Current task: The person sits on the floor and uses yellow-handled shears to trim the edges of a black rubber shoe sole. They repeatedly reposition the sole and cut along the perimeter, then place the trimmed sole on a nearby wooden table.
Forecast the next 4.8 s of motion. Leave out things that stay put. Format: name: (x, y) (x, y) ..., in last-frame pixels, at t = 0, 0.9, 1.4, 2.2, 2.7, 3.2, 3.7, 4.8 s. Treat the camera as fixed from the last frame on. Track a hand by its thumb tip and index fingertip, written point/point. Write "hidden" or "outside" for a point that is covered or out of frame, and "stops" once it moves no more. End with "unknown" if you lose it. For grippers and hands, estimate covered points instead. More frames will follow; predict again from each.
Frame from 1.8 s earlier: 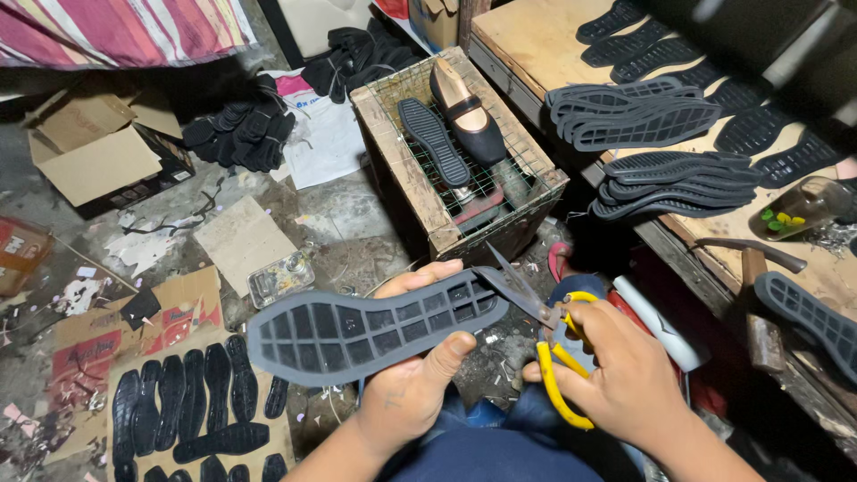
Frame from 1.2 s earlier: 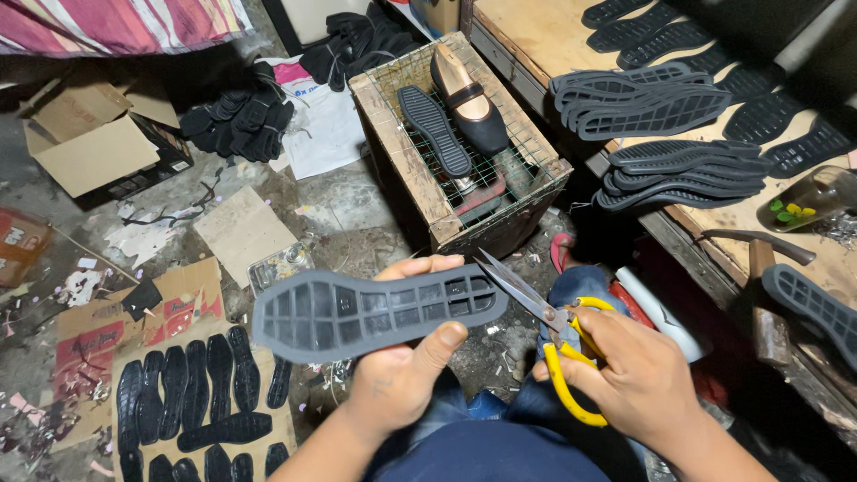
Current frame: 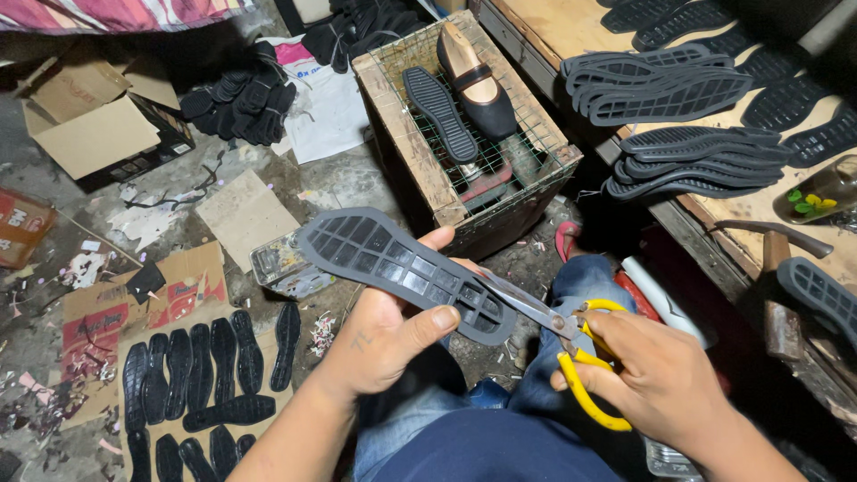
black rubber shoe sole: (408, 273) (428, 285) (433, 285) (446, 299) (421, 280) (432, 285) (438, 282) (457, 296)
yellow-handled shears: (564, 329) (560, 329) (565, 334) (558, 334) (553, 321) (548, 321) (560, 316) (550, 319)
left hand: (452, 314)/(446, 234) (475, 341)/(477, 252) (477, 345)/(477, 251) (497, 374)/(487, 262) (431, 276)/(446, 246) (459, 295)/(466, 261) (425, 277)/(437, 261) (451, 292)/(467, 279)
right hand: (570, 373)/(582, 324) (570, 370)/(581, 316) (569, 376)/(579, 336) (567, 373)/(576, 329) (561, 362)/(574, 311) (552, 361)/(571, 313) (561, 357)/(578, 301) (553, 358)/(571, 308)

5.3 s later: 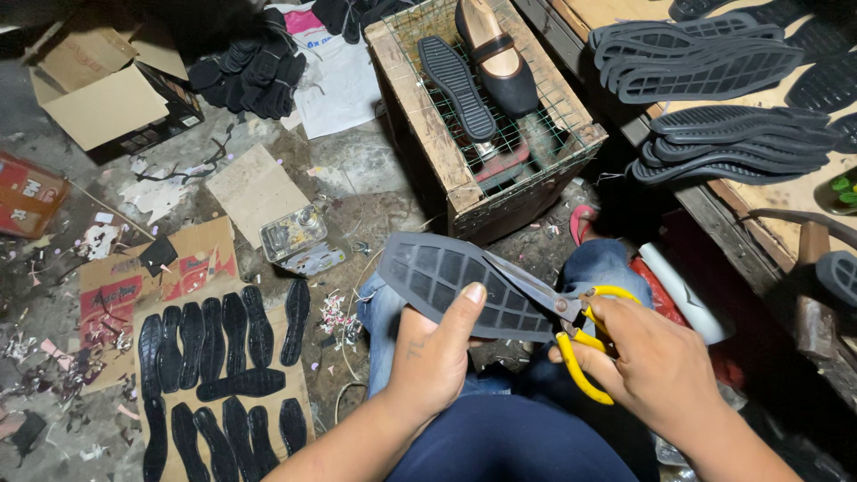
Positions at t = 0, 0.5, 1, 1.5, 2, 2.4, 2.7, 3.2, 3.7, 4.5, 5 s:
black rubber shoe sole: (477, 292) (486, 300) (496, 308) (497, 316) (500, 321) (501, 325) (502, 329) (449, 327) (442, 320) (491, 313) (497, 315)
yellow-handled shears: (568, 311) (569, 315) (566, 312) (568, 315) (568, 314) (567, 314) (569, 316) (609, 327) (585, 323) (556, 296) (561, 300)
left hand: (474, 291)/(484, 282) (487, 300)/(499, 292) (502, 316)/(512, 298) (470, 295)/(493, 272) (474, 294)/(503, 287) (483, 302)/(511, 297) (485, 305)/(515, 301) (416, 234)/(444, 246) (401, 233)/(443, 245) (480, 274)/(497, 262) (487, 281)/(503, 268)
right hand: (570, 350)/(591, 309) (569, 353)/(587, 313) (568, 350)/(589, 295) (574, 352)/(592, 304) (575, 356)/(595, 303) (570, 357)/(593, 308) (573, 357)/(595, 310) (590, 358)/(609, 297) (583, 361)/(581, 316) (554, 333)/(577, 291) (561, 335)/(579, 292)

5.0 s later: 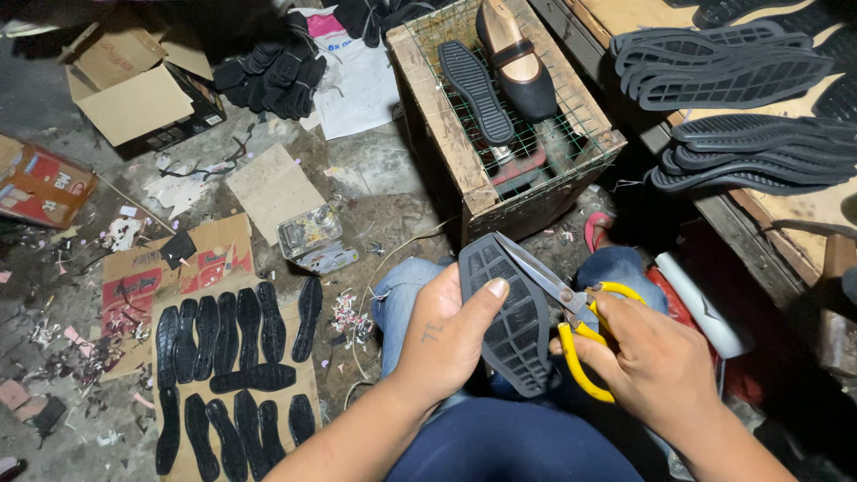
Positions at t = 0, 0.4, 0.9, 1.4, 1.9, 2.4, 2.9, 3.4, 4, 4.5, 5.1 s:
black rubber shoe sole: (510, 317) (507, 324) (493, 321) (494, 341) (480, 346) (533, 341) (437, 304) (407, 300) (401, 278) (404, 279) (411, 277)
yellow-handled shears: (574, 305) (579, 306) (620, 302) (593, 307) (600, 314) (613, 301) (603, 305) (584, 313) (603, 319) (587, 318) (600, 315)
left hand: (501, 283)/(517, 271) (501, 289)/(517, 278) (503, 291)/(506, 259) (514, 319)/(529, 276) (504, 326)/(527, 293) (534, 361)/(511, 293) (482, 314)/(479, 258) (455, 303)/(440, 242) (439, 286)/(437, 231) (446, 293)/(443, 235) (450, 290)/(454, 235)
right hand: (574, 340)/(593, 298) (580, 342)/(600, 302) (617, 336)/(628, 296) (588, 348)/(625, 298) (603, 359)/(630, 307) (567, 337)/(580, 312) (572, 337)/(575, 302) (581, 353)/(606, 306) (605, 357)/(620, 321) (582, 361)/(610, 307) (602, 361)/(624, 307)

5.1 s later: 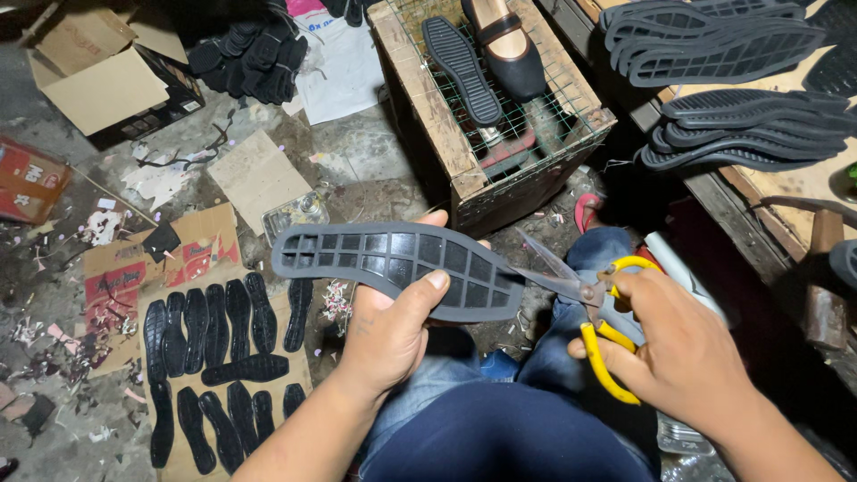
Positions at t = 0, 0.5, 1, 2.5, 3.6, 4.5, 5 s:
black rubber shoe sole: (399, 265) (406, 268) (417, 274) (434, 279) (435, 254) (447, 264) (450, 265)
yellow-handled shears: (591, 297) (581, 309) (575, 306) (579, 309) (572, 301) stops
left hand: (440, 277)/(442, 220) (449, 284)/(448, 229) (463, 293)/(464, 238) (481, 307)/(491, 243) (452, 259)/(428, 200) (472, 271)/(455, 212) (476, 274)/(462, 215)
right hand: (593, 343)/(615, 289) (576, 355)/(605, 308) (571, 351)/(602, 302) (582, 350)/(608, 304) (567, 345)/(590, 291) (570, 348)/(591, 300) (575, 347)/(596, 303)

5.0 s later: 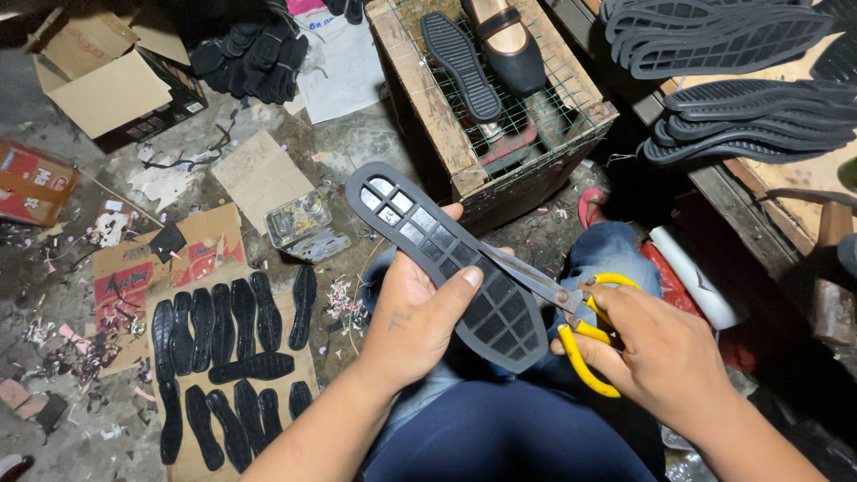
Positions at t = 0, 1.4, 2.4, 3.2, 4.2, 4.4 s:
black rubber shoe sole: (449, 264) (415, 238) (477, 266) (492, 270) (429, 289) (428, 273)
yellow-handled shears: (569, 303) (609, 292) (561, 285) (563, 282) (609, 283) (607, 285)
left hand: (474, 272)/(460, 213) (362, 167)/(424, 172) (466, 245)/(467, 218) (495, 266)/(488, 231) (371, 238)/(475, 229) (435, 294)/(450, 199)
right hand: (576, 344)/(597, 299) (588, 294)/(614, 272) (565, 318)/(574, 279) (561, 315)/(578, 275) (596, 293)/(620, 276) (595, 294)/(618, 276)

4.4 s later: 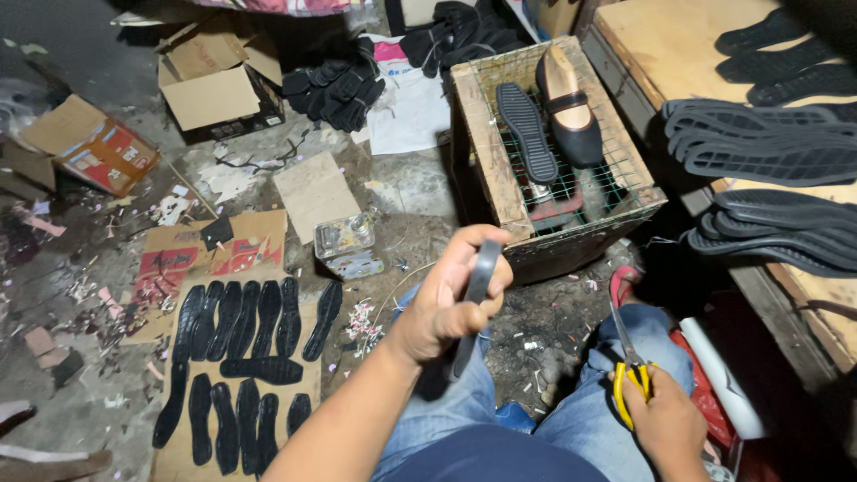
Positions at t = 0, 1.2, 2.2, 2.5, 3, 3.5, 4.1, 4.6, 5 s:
black rubber shoe sole: (474, 303) (521, 306) (517, 293) (505, 284) (505, 273) (484, 260) (490, 264) (485, 255) (511, 264)
yellow-handled shears: (631, 361) (628, 370) (609, 378) (603, 373) (617, 375) (613, 374) (618, 376) (626, 383) (631, 359)
left hand: (481, 321)/(504, 242) (557, 344)/(527, 279) (552, 337)/(530, 276) (538, 329)/(531, 282) (526, 322)/(527, 290) (525, 326)/(527, 304) (524, 330)/(528, 316) (521, 328)/(525, 318) (541, 314)/(522, 289)
right hand: (618, 367)/(643, 355) (601, 406)/(631, 359) (597, 412)/(615, 374) (580, 410)/(623, 366) (602, 410)/(628, 366) (601, 418)/(639, 373) (605, 420)/(646, 367) (621, 436)/(659, 389) (622, 410)/(666, 353)

